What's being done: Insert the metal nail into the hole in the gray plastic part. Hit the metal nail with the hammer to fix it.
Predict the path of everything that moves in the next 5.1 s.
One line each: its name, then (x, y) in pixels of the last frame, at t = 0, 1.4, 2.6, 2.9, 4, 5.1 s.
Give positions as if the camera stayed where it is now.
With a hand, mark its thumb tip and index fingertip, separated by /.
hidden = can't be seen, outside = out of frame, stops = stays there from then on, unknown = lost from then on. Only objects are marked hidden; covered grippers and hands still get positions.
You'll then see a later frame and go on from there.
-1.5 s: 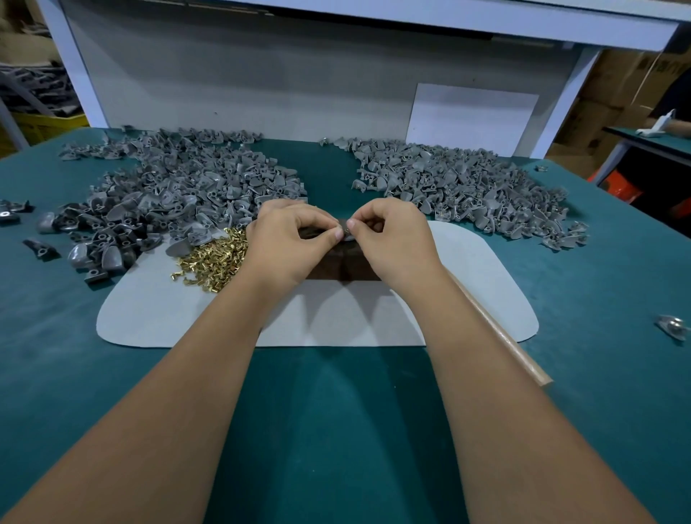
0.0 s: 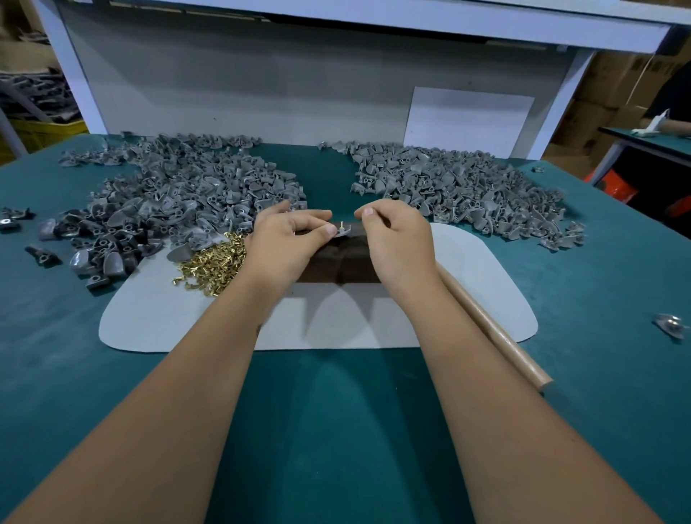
wooden-handled hammer: (477, 312) (468, 237) (476, 251) (480, 227) (465, 258) (468, 272)
gray plastic part: (341, 231) (350, 231) (353, 230) (351, 230) (349, 232) (346, 217)
left hand: (330, 222)/(335, 226) (342, 224)/(345, 225) (342, 229)/(347, 230) (340, 230)/(345, 228) (341, 226)/(340, 221) (336, 217)/(344, 218)
right hand: (369, 208)/(352, 214) (445, 231)/(455, 240) (456, 231)/(434, 184) (464, 213)/(444, 164) (439, 240)/(413, 200) (455, 242)/(451, 243)

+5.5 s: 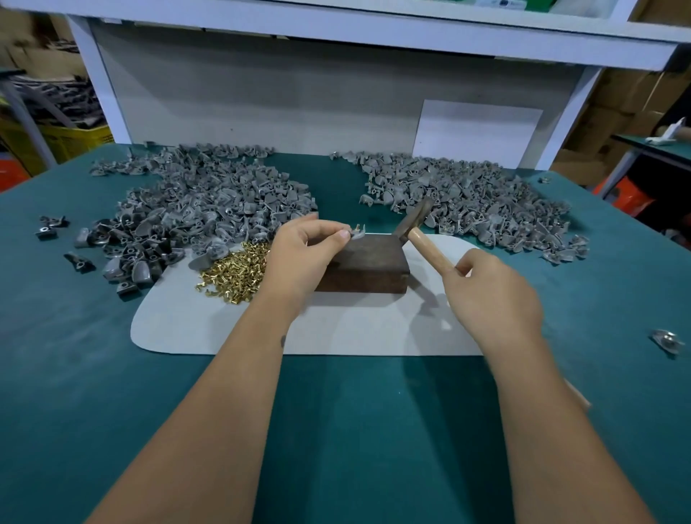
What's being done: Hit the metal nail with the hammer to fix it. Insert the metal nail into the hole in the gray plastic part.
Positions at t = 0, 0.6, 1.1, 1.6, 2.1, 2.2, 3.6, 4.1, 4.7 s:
wooden-handled hammer: (466, 290) (469, 308) (471, 325) stops
gray plastic part: (356, 232) (356, 247) (351, 246) (352, 243) (353, 241) (354, 244) hidden hidden hidden
small brass nail: (358, 229) (360, 246) hidden hidden hidden hidden hidden hidden hidden
left hand: (346, 231)/(355, 228) (347, 238)/(351, 240) (347, 239)/(351, 235) (346, 238)/(363, 238) (342, 239)/(358, 243) (345, 242)/(360, 244) (351, 231)/(363, 226) stops
right hand: (460, 270)/(460, 280) (371, 238)/(364, 242) (361, 245)/(357, 248) (370, 240)/(363, 233) (366, 237)/(365, 235) (366, 233)/(361, 238) (361, 227)/(356, 223) (358, 246)/(353, 228) (354, 246)/(353, 227)

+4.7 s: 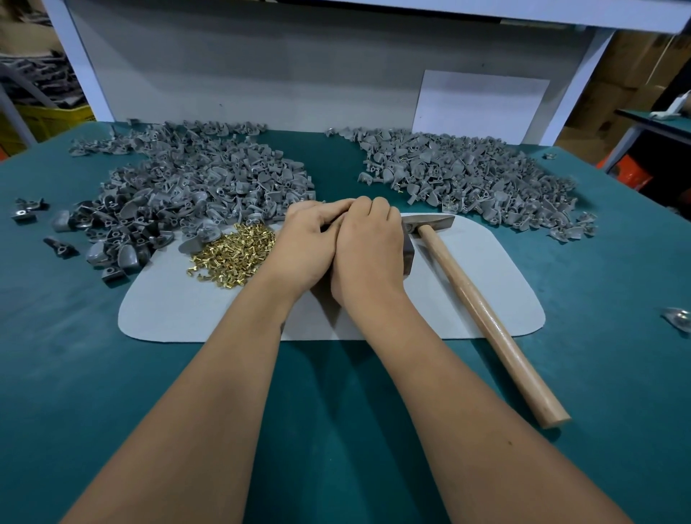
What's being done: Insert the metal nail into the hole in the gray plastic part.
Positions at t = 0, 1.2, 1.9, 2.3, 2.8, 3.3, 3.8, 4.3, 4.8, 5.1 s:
gray plastic part: hidden (343, 217) hidden hidden (395, 194) (680, 340) (686, 344) stops
left hand: (347, 220)/(362, 206) (333, 208)/(350, 201) (336, 211)/(352, 225) (335, 211)/(350, 235) (381, 190)/(389, 179) (614, 325)/(618, 329) (362, 182)/(386, 186) (218, 226)/(237, 216) (216, 207)/(220, 193) (225, 223)/(235, 200)
right hand: (354, 225)/(353, 206) (340, 223)/(350, 206) (334, 222)/(347, 232) (330, 224)/(358, 236) (386, 198)/(388, 200) outside (401, 193)/(404, 184) (332, 232)/(332, 208) (251, 274)/(260, 273) (266, 274)/(258, 273)

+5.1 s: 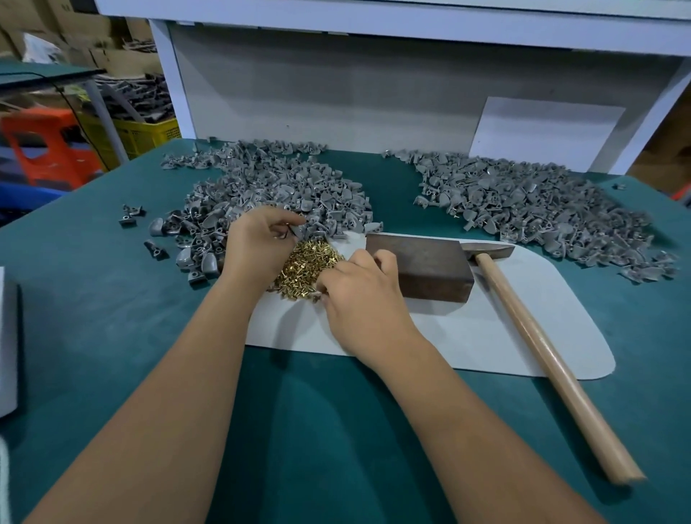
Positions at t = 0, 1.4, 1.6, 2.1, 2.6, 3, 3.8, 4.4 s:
gray plastic part: (289, 230) (401, 224) (403, 236) (408, 234) (408, 236) (411, 236) stops
left hand: (293, 239)/(304, 218) (399, 231)/(404, 206) (399, 241)/(407, 215) (407, 248)/(414, 224) (406, 237)/(410, 221) (404, 236)/(413, 218) (405, 234)/(410, 220) (406, 230)/(414, 224)
right hand: (328, 290)/(320, 288) (429, 227)/(424, 219) (426, 230)/(421, 222) (423, 234)/(417, 228) (422, 233)/(414, 228) (420, 235)/(414, 232) (423, 230)/(417, 229) (422, 228)/(418, 229)

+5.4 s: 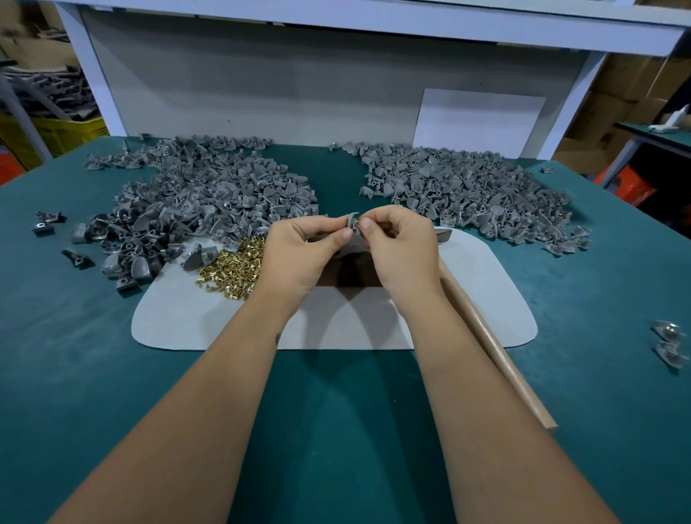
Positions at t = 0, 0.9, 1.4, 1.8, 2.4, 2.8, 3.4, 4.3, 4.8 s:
gray plastic part: (353, 223) (351, 222) (348, 213) (355, 228) (356, 239) (357, 238) (352, 239) stops
left hand: (350, 233)/(354, 217) (352, 235)/(359, 221) (345, 224)/(336, 189) (346, 227)/(345, 216) (350, 244)/(350, 237) (349, 244)/(349, 235) (341, 240)/(354, 217) (345, 239)/(351, 232) (346, 235)/(348, 230)
right hand: (364, 220)/(357, 221) (362, 221)/(354, 221) (360, 226)/(355, 210) (366, 226)/(366, 202) (381, 241)/(356, 230) (370, 235)/(362, 230) (369, 245)/(357, 224) (356, 230)/(356, 234) (361, 232)/(357, 239)

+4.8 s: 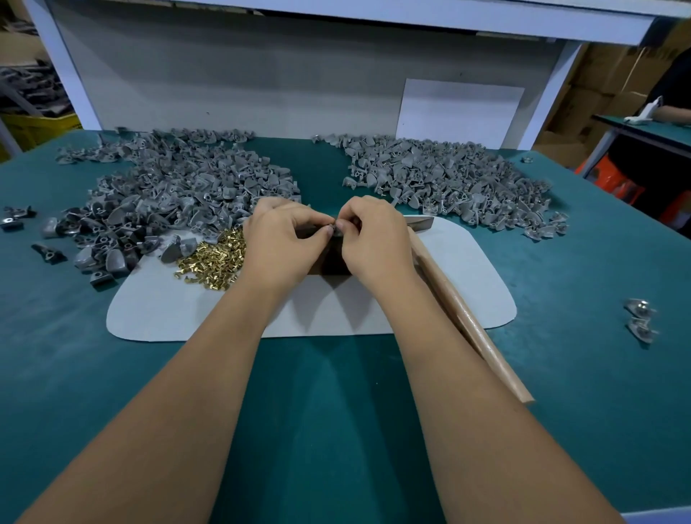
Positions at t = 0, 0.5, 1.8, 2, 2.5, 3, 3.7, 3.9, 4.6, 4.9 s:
right hand: (343, 219)/(339, 226) (382, 204)/(368, 192) (339, 216)/(341, 219) (339, 217)/(341, 220) (342, 223)/(338, 228) (359, 207)/(342, 210) (340, 219)/(339, 224) (340, 217)/(338, 224) (337, 219)/(335, 218) (340, 217)/(336, 224)

